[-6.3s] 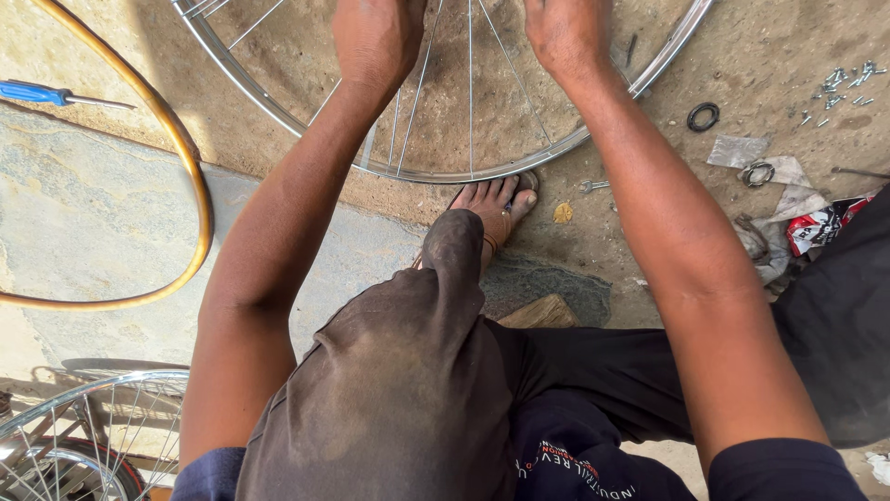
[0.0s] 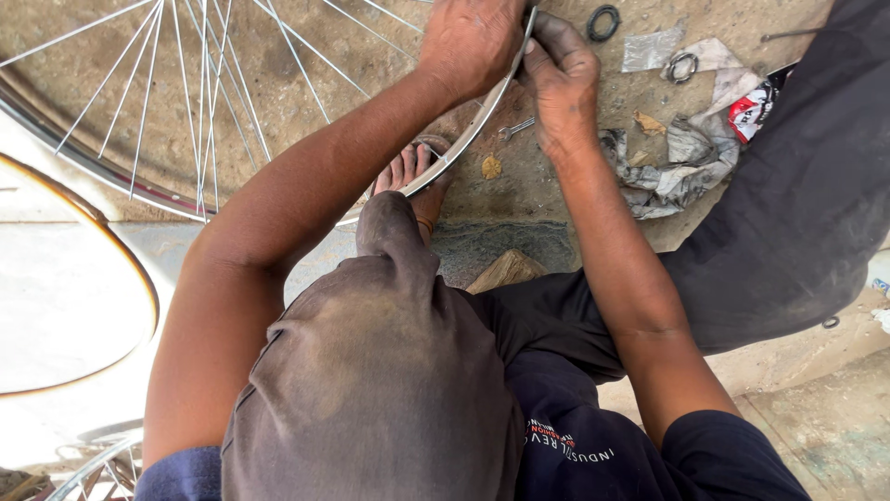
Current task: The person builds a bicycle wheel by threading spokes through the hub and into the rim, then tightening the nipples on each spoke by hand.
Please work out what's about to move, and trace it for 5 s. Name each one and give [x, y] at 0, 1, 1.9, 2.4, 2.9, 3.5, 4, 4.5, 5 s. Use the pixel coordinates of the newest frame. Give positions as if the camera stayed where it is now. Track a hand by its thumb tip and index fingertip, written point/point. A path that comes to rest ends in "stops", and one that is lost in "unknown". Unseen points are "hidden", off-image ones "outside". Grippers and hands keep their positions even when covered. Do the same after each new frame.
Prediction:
silver spoked bicycle wheel: [236, 63] [222, 65] [296, 51] [339, 43] [243, 86] [229, 72] [228, 76] [215, 56] [207, 49]
right hand: [527, 43]/[528, 21] outside outside [506, 82]/[513, 67] [524, 11]/[530, 2] [509, 60]/[511, 50] [504, 64]/[510, 58] [517, 63]/[516, 50] outside

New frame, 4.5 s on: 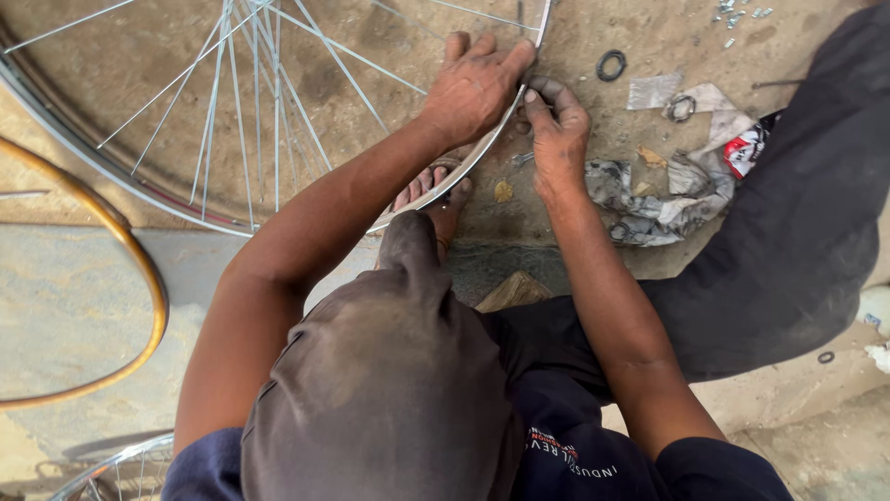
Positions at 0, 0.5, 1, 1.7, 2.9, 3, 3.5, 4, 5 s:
silver spoked bicycle wheel: [257, 70] [252, 63] [260, 70] [301, 94] [319, 82] [309, 85] [273, 81] [269, 66] [263, 69]
left hand: [513, 84]/[519, 62] [508, 74]/[513, 63] [506, 77]/[515, 62] [275, 19]/[264, 24] [292, 20]/[243, 6] [343, 30]/[285, 7] [441, 54]/[444, 34] [505, 79]/[500, 75] [502, 81]/[498, 75]
right hand: [534, 90]/[533, 79] [724, 42]/[735, 35] [725, 55]/[735, 48] [504, 66]/[511, 61] [404, 121]/[409, 117] [403, 138]/[404, 131] [551, 85]/[553, 69] [525, 89]/[526, 81] [524, 88]/[524, 76]

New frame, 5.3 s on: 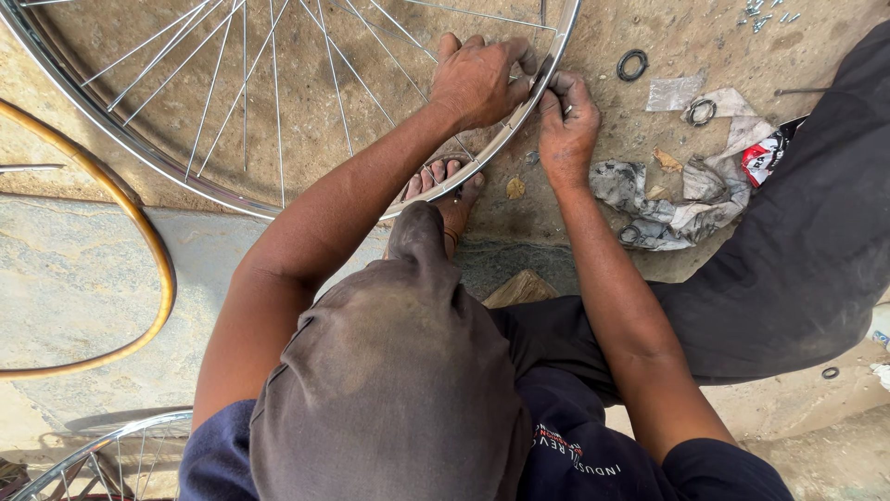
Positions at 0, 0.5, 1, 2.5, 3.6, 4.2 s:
right hand: [544, 91]/[543, 81] [565, 83]/[572, 69] [731, 32]/[749, 27] [576, 46]/[577, 42] [537, 77]/[539, 67] [528, 88]/[529, 70]

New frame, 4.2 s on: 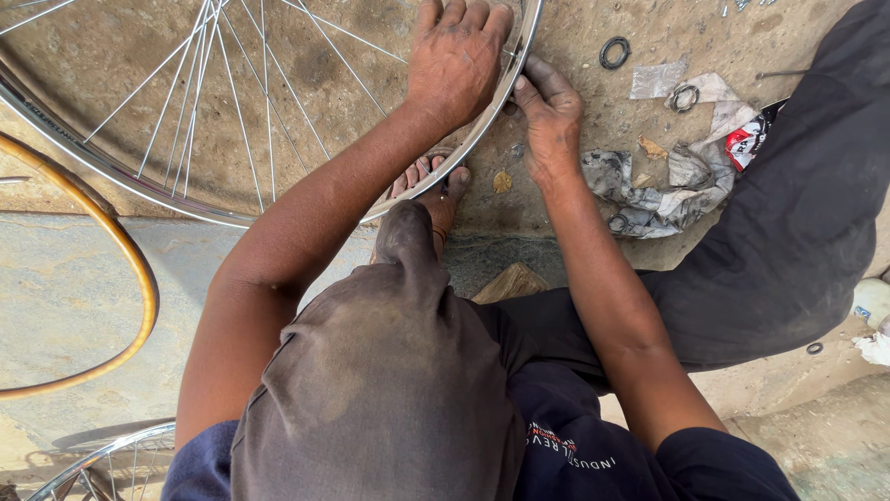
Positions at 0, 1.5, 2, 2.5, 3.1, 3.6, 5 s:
silver spoked bicycle wheel: [248, 63] [245, 78] [257, 82] [307, 78] [295, 75] [287, 81] [284, 72]
left hand: [496, 56]/[499, 26] [511, 41]/[522, 17] outside/[212, 8] [273, 9]/[286, 23] [285, 11]/[247, 5] [335, 9]/[344, 6] [225, 11]/outside
right hand: [517, 79]/[517, 61] [732, 12]/[739, 14] [524, 67]/[511, 71] unknown

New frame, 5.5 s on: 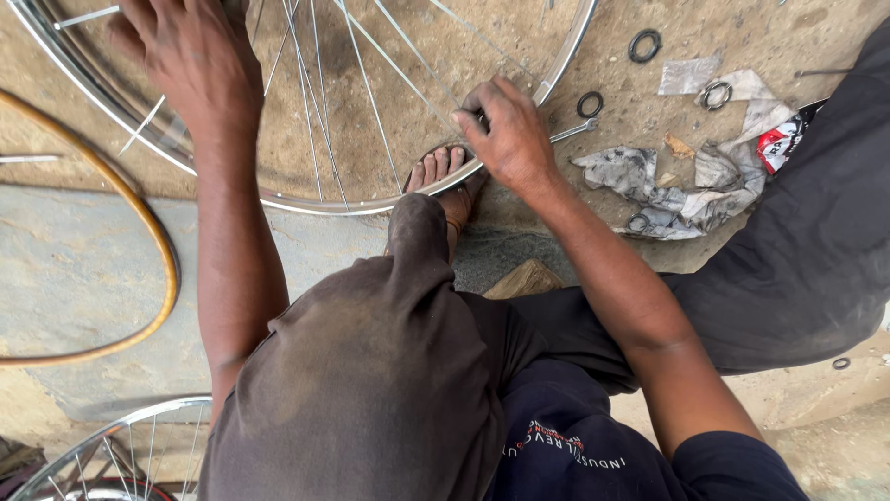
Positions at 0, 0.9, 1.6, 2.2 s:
silver spoked bicycle wheel: [303, 63] hidden [289, 61] [285, 59]
right hand: [460, 115]/[472, 116] [609, 30]/[611, 17] [573, 37]/[574, 33] [570, 40]/[607, 0]

